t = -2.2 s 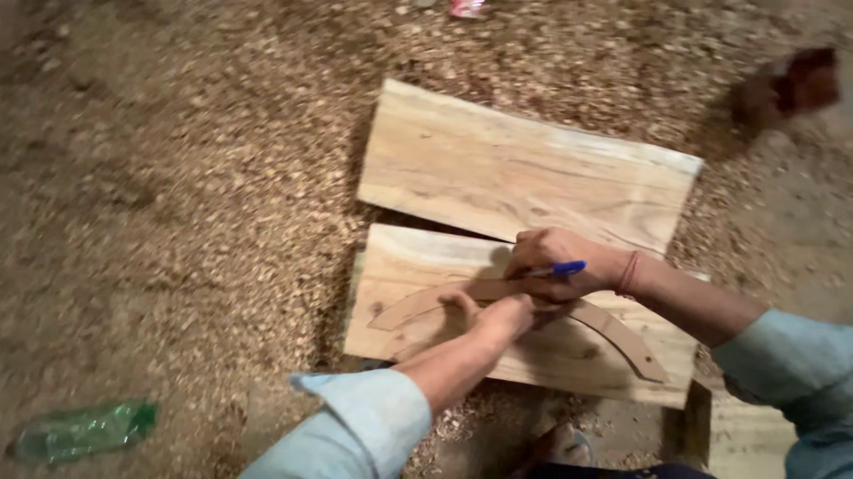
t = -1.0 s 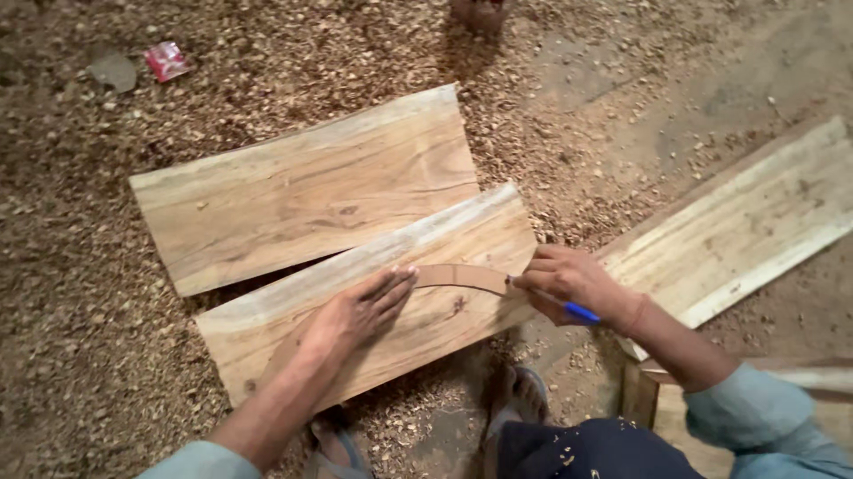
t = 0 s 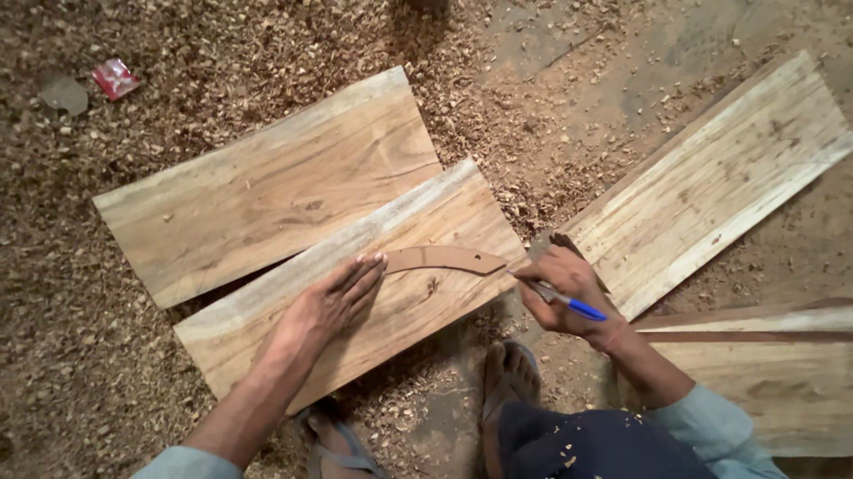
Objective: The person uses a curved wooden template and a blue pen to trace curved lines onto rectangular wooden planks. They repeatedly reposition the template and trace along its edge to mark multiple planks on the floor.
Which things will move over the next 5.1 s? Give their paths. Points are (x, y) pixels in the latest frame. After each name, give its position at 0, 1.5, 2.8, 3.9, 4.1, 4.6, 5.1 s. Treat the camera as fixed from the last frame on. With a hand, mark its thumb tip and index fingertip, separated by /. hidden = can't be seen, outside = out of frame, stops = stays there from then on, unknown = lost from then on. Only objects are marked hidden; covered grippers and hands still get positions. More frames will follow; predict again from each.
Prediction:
curved wooden template: (367, 267) (340, 276) (338, 250) (342, 246) (328, 249) stops
blue pen: (562, 298) (512, 287) (502, 269) (508, 270) (509, 266) (494, 273) (490, 275)
left hand: (325, 318)/(382, 279) (257, 401)/(245, 376) (240, 369)/(228, 351) (241, 369)/(232, 353) (239, 367)/(228, 355) (239, 359)/(231, 351) (249, 315)/(303, 264)
right hand: (525, 287)/(520, 275) (489, 263)/(481, 259) (487, 247)/(478, 237) (491, 247)/(486, 237) (491, 242)/(485, 233) (479, 247)/(471, 239) (477, 249)/(468, 239)

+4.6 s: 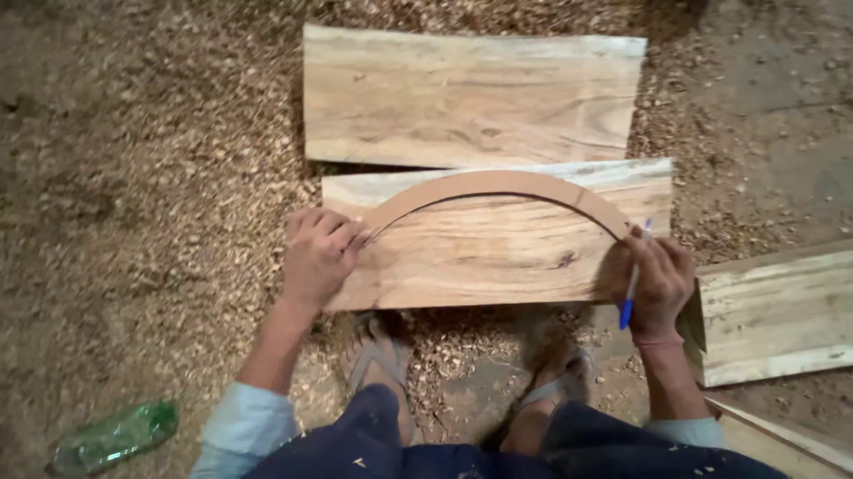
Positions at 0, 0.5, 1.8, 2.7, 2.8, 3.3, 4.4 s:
curved wooden template: (493, 182) (492, 182) (506, 188) (537, 183) (531, 183) (524, 183) (516, 185)
blue pen: (633, 279) (631, 279) (557, 276) (450, 299) (456, 291) (457, 260) (428, 274)
left hand: (366, 238)/(362, 227) (394, 204)/(465, 183) (522, 193)/(553, 200) (577, 137)/(593, 158) (579, 148)/(601, 140) (576, 143)/(599, 142) (573, 141)/(601, 142)
right hand: (630, 249)/(629, 239) (629, 250)/(628, 237) (536, 243)/(533, 218) (409, 295)/(407, 262) (415, 294)/(415, 260) (409, 267)/(408, 240) (420, 255)/(432, 243)

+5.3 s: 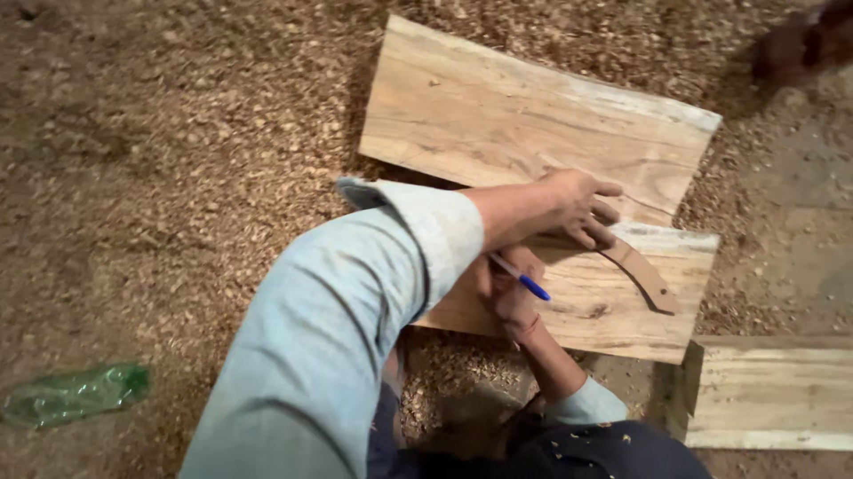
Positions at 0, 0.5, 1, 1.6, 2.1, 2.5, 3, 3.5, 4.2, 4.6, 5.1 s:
blue pen: (520, 277) (566, 287) (625, 306) (662, 334) (686, 362) (709, 378) (705, 362) (750, 373) (444, 190) (411, 216) (462, 204)
left hand: (573, 222)/(605, 230) (558, 233)/(589, 249) (553, 221)/(585, 252) (529, 228)/(574, 254) (532, 237)/(578, 254) (512, 210)/(568, 256) (526, 234)/(573, 253) (523, 239)/(578, 255) (554, 242)/(591, 238) (566, 243)/(599, 234) (569, 252)/(598, 241)
right hand: (476, 260)/(484, 258) (551, 247)/(552, 245) (595, 265)/(602, 263) (638, 296)/(645, 296) (664, 321)/(668, 321) (686, 334)/(687, 334) (675, 325)/(677, 324) (728, 329)/(729, 331) (426, 221)/(412, 215) (402, 241)/(390, 240) (440, 226)/(434, 220)

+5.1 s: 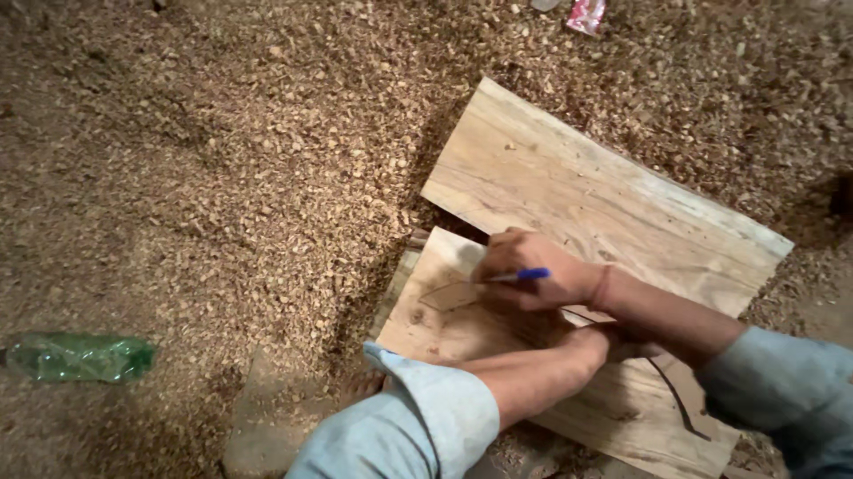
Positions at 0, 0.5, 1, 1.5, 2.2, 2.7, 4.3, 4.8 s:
curved wooden template: (580, 309) (555, 299) (566, 306) (613, 329) (600, 317) (531, 363) hidden hidden
blue pen: (513, 277) (657, 310) (738, 390) outside outside outside outside (689, 405)
wooden plank with grey edge and knots: (560, 357) (560, 357) (560, 357) (560, 357) (560, 357) (560, 357) (560, 357) (556, 340)
left hand: (599, 339)/(632, 336) (570, 327)/(600, 322) (571, 331)/(630, 348) (559, 317)/(612, 352) (564, 324)/(611, 352) (420, 349)/(487, 330) unknown
right hand: (487, 293)/(481, 285) (626, 329)/(616, 311) (695, 385)/(687, 365) (724, 478)/(731, 466) (713, 469)/(732, 457) (586, 472)/(598, 456) outside (694, 390)/(740, 401)

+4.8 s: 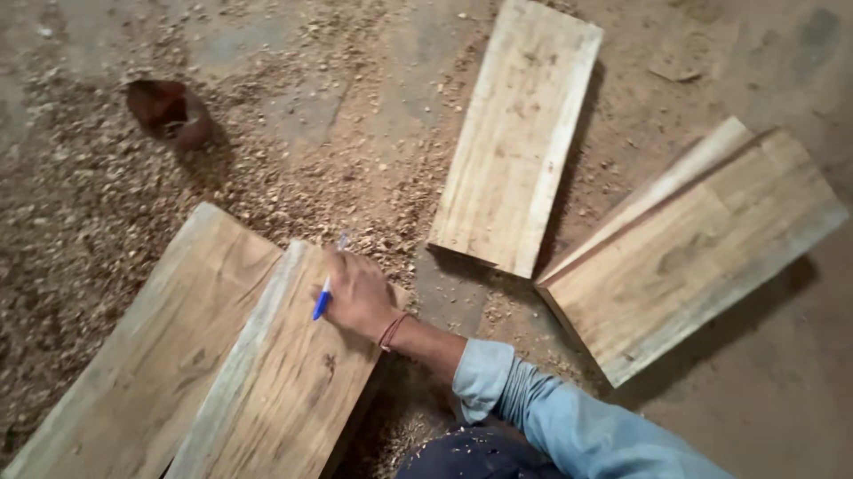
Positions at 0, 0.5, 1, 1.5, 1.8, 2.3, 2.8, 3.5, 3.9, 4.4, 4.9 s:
blue pen: (328, 286) (416, 307) (749, 184) (777, 180) (728, 279) (684, 311) (835, 414) (737, 361) (804, 394) (776, 405) (673, 370)
wooden plank with grey edge and knots: (280, 386) (325, 394) (610, 276) (726, 237) (729, 234) (702, 233) (658, 260) (626, 302) (626, 304) (694, 266) (724, 240)
right hand: (310, 286)/(328, 242) (398, 298)/(419, 267) (729, 162)/(751, 153) (771, 151)/(799, 136) (717, 251)/(766, 236) (673, 291)/(725, 288) (807, 378)/(829, 361) (698, 320)/(695, 315) (760, 357)/(757, 356) (751, 376)/(787, 352) (628, 362)/(669, 324)

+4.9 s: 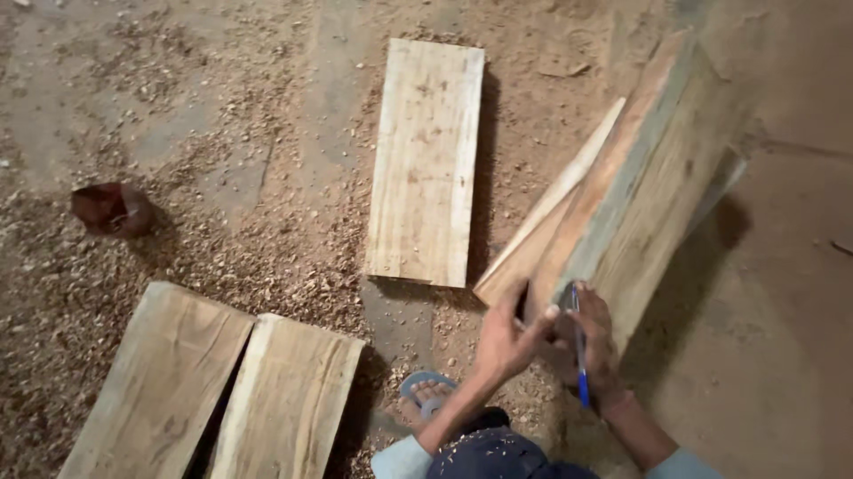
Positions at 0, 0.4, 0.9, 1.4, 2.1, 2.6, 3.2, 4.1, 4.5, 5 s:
blue pen: (580, 349) (555, 314) (460, 252) (435, 325) (380, 259) (343, 223) (376, 294) hidden hidden outside
wooden plank with grey edge and knots: (640, 213) (631, 208) (617, 216) (617, 216) (617, 216) (617, 216) hidden hidden hidden hidden
pale speckled wooden plank: (426, 162) (426, 162) (424, 156) (357, 215) (286, 374) (278, 380) (272, 450) (314, 336) outside outside
left hand: (548, 315)/(518, 284) (385, 273)/(354, 262) (394, 271)/(363, 258) (294, 290)/(286, 298) outside outside outside outside outside outside
right hand: (541, 350)/(569, 307) (528, 303)/(541, 277) (440, 245)/(472, 234) (406, 322)/(413, 293) (356, 260)/(361, 236) (324, 233)/(327, 218) (356, 303)/(360, 288) (412, 211)/(423, 214) unknown

